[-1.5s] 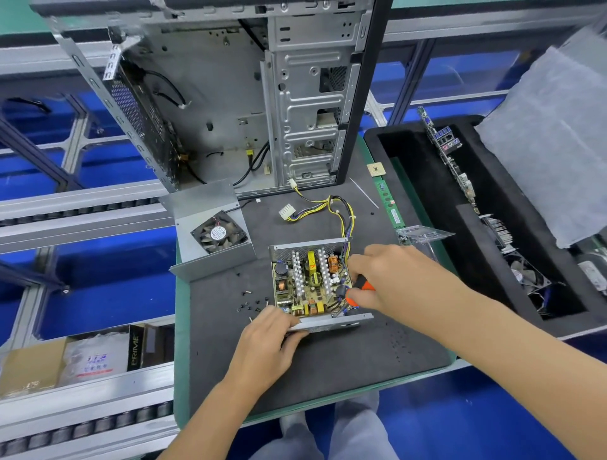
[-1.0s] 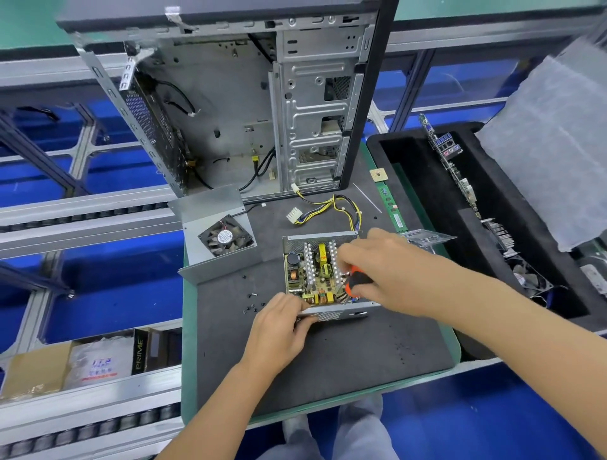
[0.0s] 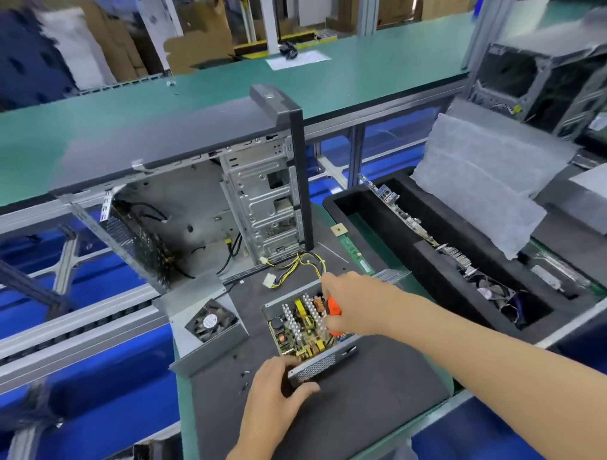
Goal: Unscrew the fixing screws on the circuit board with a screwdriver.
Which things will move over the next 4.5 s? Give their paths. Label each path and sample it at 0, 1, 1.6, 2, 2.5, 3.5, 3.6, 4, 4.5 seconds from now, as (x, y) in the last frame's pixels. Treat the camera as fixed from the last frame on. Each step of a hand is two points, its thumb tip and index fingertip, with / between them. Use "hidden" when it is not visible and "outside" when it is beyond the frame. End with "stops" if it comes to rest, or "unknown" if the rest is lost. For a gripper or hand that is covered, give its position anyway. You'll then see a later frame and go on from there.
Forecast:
orange and black screwdriver: (334, 311) (340, 322) (337, 324) (335, 329) (344, 317) (338, 321) (337, 322) (340, 322) (343, 322)
left hand: (316, 384)/(301, 368) (247, 394)/(234, 387) (242, 390)/(227, 382) stops
right hand: (328, 316)/(333, 297) (339, 323)/(334, 308) (328, 318)/(328, 302) (329, 317)/(326, 307) (333, 326)/(337, 303) (336, 335)/(329, 318) (332, 334)/(326, 317) (333, 334)/(333, 307) (338, 319)/(332, 306)

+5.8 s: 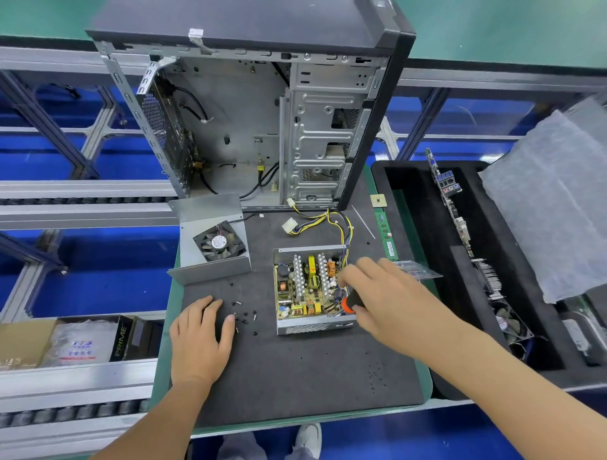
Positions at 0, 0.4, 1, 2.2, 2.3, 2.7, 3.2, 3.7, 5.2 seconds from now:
orange and black screwdriver: (350, 302) (351, 300) (384, 292) (381, 296) stops
left hand: (228, 317)/(218, 307) (229, 318)/(218, 308) (221, 313)/(219, 307) (319, 318)/(327, 323) (321, 317)/(329, 321) (320, 320)/(327, 323) (323, 317)/(328, 322) (323, 317)/(329, 321) (307, 324)/(313, 323)
right hand: (345, 304)/(342, 280) (333, 311)/(348, 284) (397, 274)/(409, 279) (377, 286)/(400, 282) (378, 289)/(400, 285) (387, 290)/(407, 288) (388, 291)/(407, 291) (390, 293)/(408, 293) (382, 286)/(405, 290)

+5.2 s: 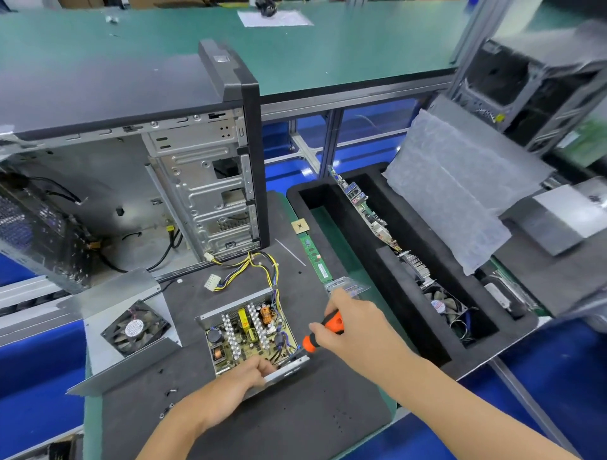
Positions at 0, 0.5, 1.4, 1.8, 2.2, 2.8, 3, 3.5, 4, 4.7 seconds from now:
orange and black screwdriver: (316, 338) (295, 325) (295, 335) (300, 337) (283, 346) (284, 347) (284, 350) (282, 351) (283, 355) (285, 344)
left hand: (255, 385)/(263, 380) (264, 379)/(271, 373) (262, 384)/(275, 377) stops
right hand: (311, 324)/(334, 320) (276, 325)/(292, 299) (292, 331)/(305, 314) (299, 332)/(314, 318) (271, 347)/(281, 323) (270, 354)/(278, 322) (281, 334)/(277, 321) (266, 335)/(291, 315) (265, 339)/(284, 319) (281, 340)/(278, 320)

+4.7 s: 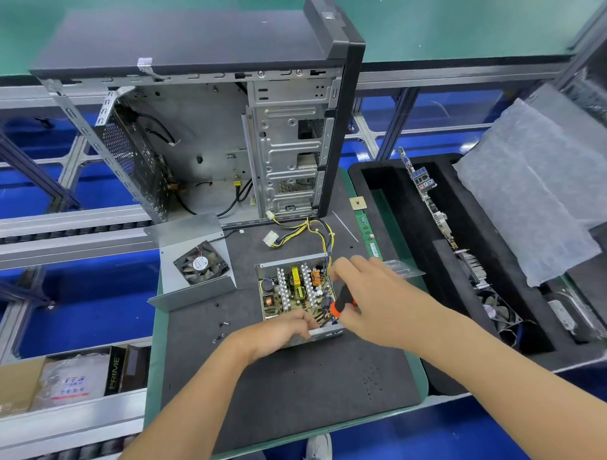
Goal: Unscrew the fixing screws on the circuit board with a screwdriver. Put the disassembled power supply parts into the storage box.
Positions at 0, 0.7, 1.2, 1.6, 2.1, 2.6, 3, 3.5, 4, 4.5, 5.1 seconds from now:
orange and black screwdriver: (340, 303) (347, 299) (349, 297) (353, 306) (377, 299) (385, 294) (402, 309) (368, 320) (385, 315) (272, 363) (353, 361)
left hand: (308, 334)/(318, 331) (308, 335)/(318, 332) (308, 336)/(317, 332) (309, 335)/(317, 333) (311, 319)/(306, 316) (309, 320)/(305, 308) (251, 318)/(257, 319) (223, 374)/(227, 372) (129, 412)/(129, 412) outside (102, 439)/outside
right hand: (337, 298)/(337, 280) (322, 303)/(346, 286) (336, 300)/(345, 280) (345, 296)/(356, 289) (382, 288)/(393, 287) (398, 282)/(406, 283) (397, 325)/(413, 325) (365, 332)/(369, 318) (375, 324)/(375, 321) (263, 375)/(258, 370) (338, 370)/(342, 371)

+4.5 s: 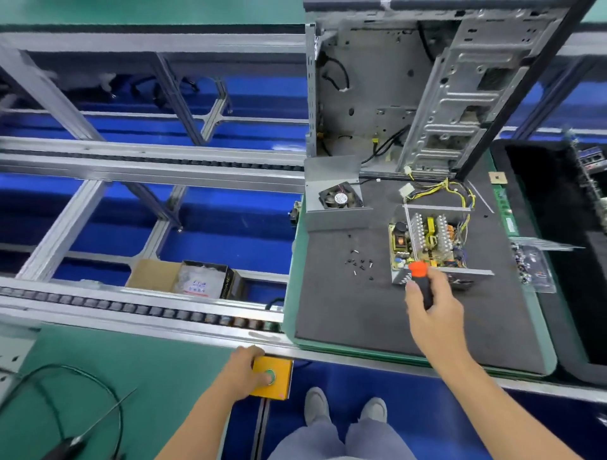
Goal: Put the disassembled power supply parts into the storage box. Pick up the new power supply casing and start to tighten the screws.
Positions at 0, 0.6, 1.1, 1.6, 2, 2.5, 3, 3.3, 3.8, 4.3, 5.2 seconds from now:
orange and black screwdriver: (420, 275) (495, 299) (533, 307) (542, 308) (565, 309) (577, 307) outside outside (562, 278) (497, 267) (568, 283)
left hand: (271, 377)/(263, 353) (269, 298)/(266, 313) (424, 291)/(430, 305) (411, 284)/(414, 294) (426, 278)/(432, 291) (435, 275)/(442, 288) (432, 266)/(439, 279) (433, 266)/(440, 270) (418, 257)/(414, 247) (371, 253)/(366, 239) (453, 289)/(457, 281)
right hand: (408, 284)/(407, 278) (477, 304)/(482, 304) (516, 314)/(516, 323) (537, 308)/(529, 316) (558, 310)/(551, 316) (573, 317)/(565, 304) (600, 318)/outside outside (558, 290)/(560, 275) (494, 282)/(502, 267) (587, 266)/(601, 270)

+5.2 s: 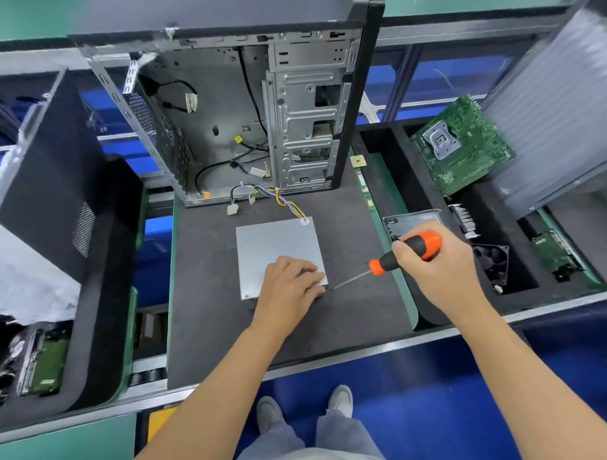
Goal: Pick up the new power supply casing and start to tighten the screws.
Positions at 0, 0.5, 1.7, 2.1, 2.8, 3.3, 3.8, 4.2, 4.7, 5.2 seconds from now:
orange and black screwdriver: (385, 263) (374, 254) (331, 233) (329, 244) (340, 234) (331, 230) (331, 242) (328, 228) (316, 214) (311, 195)
closed gray metal power supply: (280, 259) (280, 259) (280, 259) (280, 259) (280, 259) (280, 259) (283, 262) (276, 242) (276, 234) (276, 234)
left hand: (319, 285)/(319, 277) (322, 284)/(319, 281) (334, 252)/(339, 235) (350, 256)/(341, 235) (354, 256)/(350, 245) (338, 253)/(341, 231) (343, 295)/(334, 243) (304, 272)/(299, 233) (331, 228)/(326, 205) (329, 221)/(322, 210)
right hand: (395, 244)/(404, 246) (385, 236)/(393, 234) (320, 240)/(324, 220) (321, 236)/(330, 219) (320, 234)/(342, 209) (322, 238)/(325, 212) (316, 242)/(331, 217) (306, 215)/(331, 191) (304, 187)/(318, 172) (299, 199)/(314, 172)

